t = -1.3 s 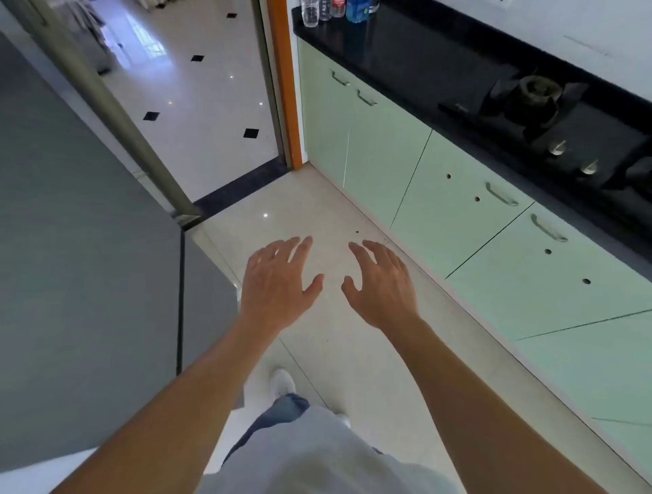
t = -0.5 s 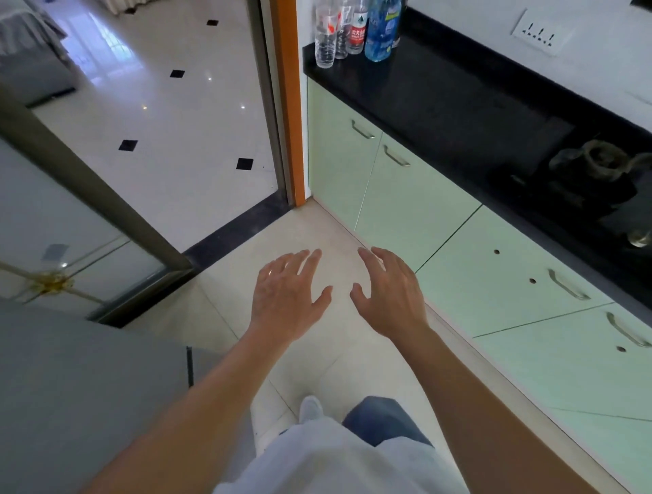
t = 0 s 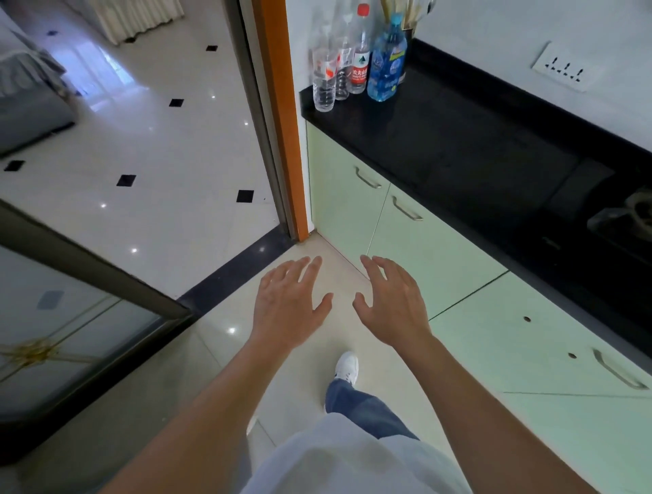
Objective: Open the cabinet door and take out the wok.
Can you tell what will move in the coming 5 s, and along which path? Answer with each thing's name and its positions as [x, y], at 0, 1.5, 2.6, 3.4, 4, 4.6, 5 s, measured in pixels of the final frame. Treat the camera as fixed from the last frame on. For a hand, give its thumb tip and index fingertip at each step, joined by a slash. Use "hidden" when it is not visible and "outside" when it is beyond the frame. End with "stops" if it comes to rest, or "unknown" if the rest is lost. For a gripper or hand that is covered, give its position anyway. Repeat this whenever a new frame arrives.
pale green cabinet door: [344, 194] [344, 194] [324, 192] [306, 184] [279, 188] [282, 196] [282, 196]
pale green cabinet door: [432, 253] [432, 253] [438, 295] [452, 341] [479, 387] [460, 402] [460, 402]
left hand: [332, 293]/[316, 257] [362, 192]/[376, 176] [308, 223]/[323, 201] [298, 223]/[318, 202] [277, 210]/[285, 191] [384, 240]/[404, 226] [414, 241]/[438, 225]
right hand: [357, 295]/[366, 259] [380, 204]/[398, 197] [364, 264]/[372, 256] [374, 304]/[402, 283] [385, 324]/[413, 316] [415, 253]/[435, 246] [436, 237]/[450, 235]

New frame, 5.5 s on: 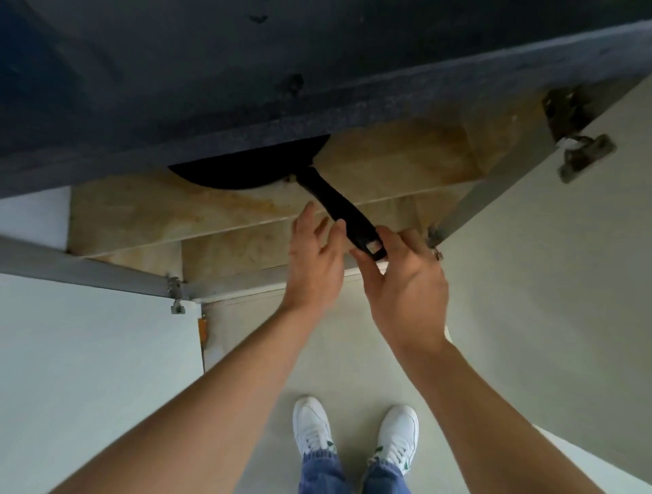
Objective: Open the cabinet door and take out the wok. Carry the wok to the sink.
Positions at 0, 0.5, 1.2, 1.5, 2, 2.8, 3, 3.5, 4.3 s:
dark wok with black handle: [253, 165] [275, 175] [281, 182] [285, 208] [306, 312] hidden hidden hidden hidden
left hand: [341, 224]/[324, 205] [345, 234]/[352, 234] [335, 246]/[344, 240] [339, 299]/[347, 289] outside unknown
right hand: [355, 251]/[376, 233] [355, 318]/[371, 307] [316, 269]/[321, 299] [317, 327]/[321, 361] outside unknown

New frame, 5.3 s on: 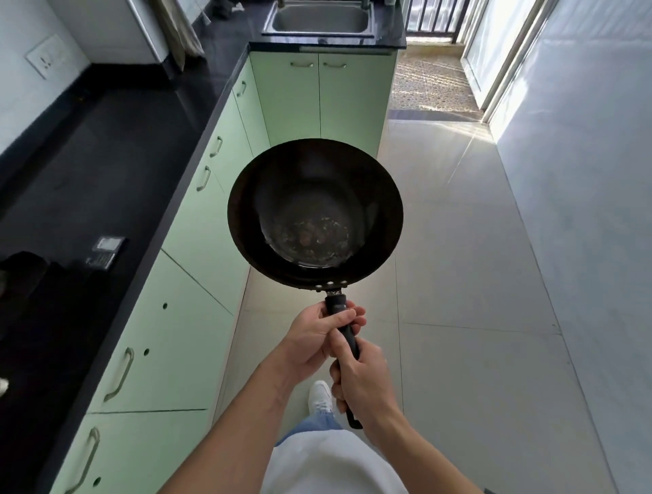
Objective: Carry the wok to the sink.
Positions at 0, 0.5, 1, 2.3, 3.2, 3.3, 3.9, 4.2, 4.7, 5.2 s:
dark wok with black handle: [315, 214] [313, 123] [332, 60] outside outside outside [320, 2] stops
left hand: [353, 316]/[355, 310] [340, 205]/[343, 205] [357, 117]/[359, 121] [328, 31]/[329, 34] [339, 16]/[341, 23] [337, 18]/[339, 25] [328, 25]/[330, 30] stops
right hand: [330, 333]/[329, 361] [322, 213]/[321, 230] [345, 122]/[348, 135] [318, 29]/[318, 35] [333, 17]/[332, 23] [331, 18]/[330, 24] [321, 30]/[318, 34] stops

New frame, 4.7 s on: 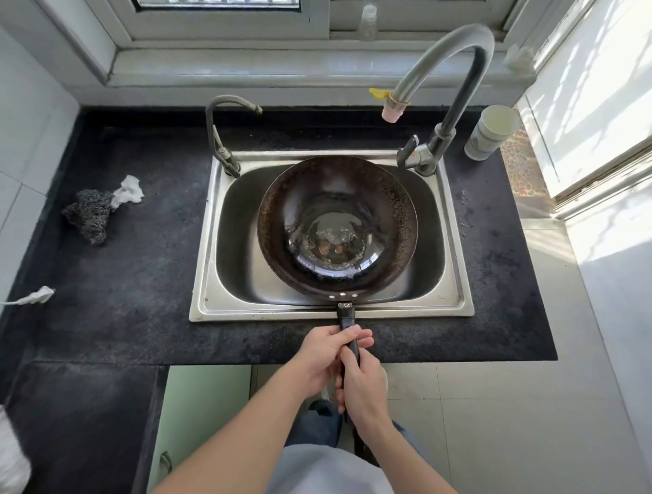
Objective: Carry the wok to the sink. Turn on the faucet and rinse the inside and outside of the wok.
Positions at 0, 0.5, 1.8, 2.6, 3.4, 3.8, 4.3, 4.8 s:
left hand: [358, 331]/[369, 336] [357, 328]/[361, 330] [356, 319]/[359, 325] [356, 318]/[359, 326] [358, 324]/[360, 330] [364, 328]/[367, 330] [363, 330]/[366, 334] [363, 326]/[370, 327]
right hand: [345, 349]/[337, 371] [338, 345]/[329, 360] [414, 175]/[413, 137] [409, 178]/[406, 139] [415, 221]/[416, 187] [365, 339]/[377, 339] [339, 356]/[335, 362] [341, 344]/[340, 366]

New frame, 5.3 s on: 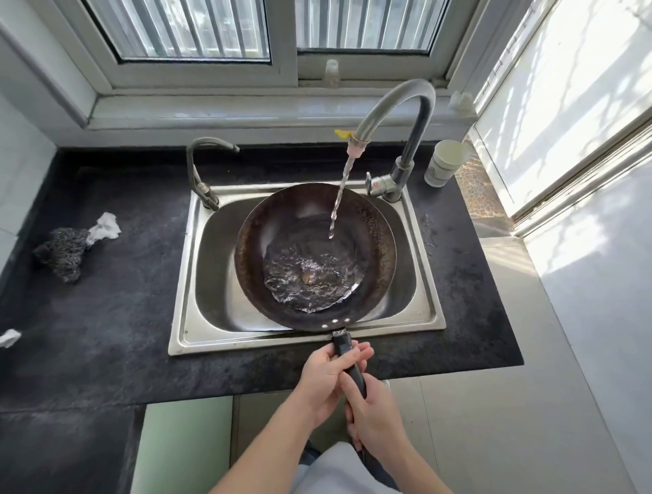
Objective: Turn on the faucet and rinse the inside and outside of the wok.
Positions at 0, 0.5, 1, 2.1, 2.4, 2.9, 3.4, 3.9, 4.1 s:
dark wok with black handle: [315, 257] [319, 268] [276, 268] [272, 269] [289, 252] [282, 261] [324, 260] stops
left hand: [357, 353]/[359, 347] [369, 359]/[371, 355] [341, 359]/[338, 354] [338, 359]/[334, 354] [355, 342]/[351, 338] [341, 350]/[337, 344] [379, 347]/[377, 342] [382, 352]/[382, 347] [383, 343]/[383, 339]
right hand: [340, 376]/[342, 401] [352, 382]/[355, 407] [324, 388]/[329, 409] [319, 385]/[324, 404] [337, 367]/[344, 387] [328, 375]/[330, 394] [361, 368]/[363, 375] [365, 372]/[375, 390] [368, 365]/[379, 384]

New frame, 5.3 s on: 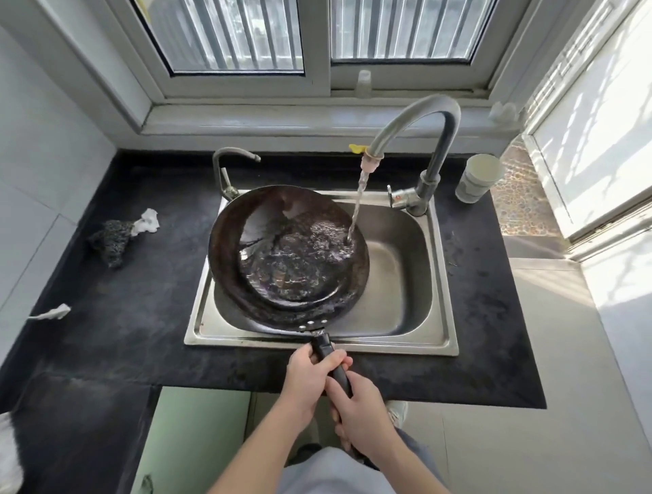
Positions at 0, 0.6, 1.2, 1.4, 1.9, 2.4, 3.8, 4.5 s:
dark wok with black handle: [288, 259] [321, 272] [292, 269] [285, 264] [284, 266] [273, 256] [311, 253] [337, 219]
left hand: [341, 356]/[337, 352] [374, 376]/[373, 369] [342, 362]/[346, 354] [341, 360]/[342, 350] [343, 355]/[348, 349] [332, 352]/[339, 339] [351, 345]/[354, 335] [389, 298]/[386, 292]
right hand: [326, 381]/[328, 400] [355, 397]/[358, 405] [323, 400]/[331, 406] [327, 389]/[337, 393] [337, 379]/[347, 377] [324, 391]/[331, 388] [350, 382]/[350, 373] [384, 334]/[387, 322]

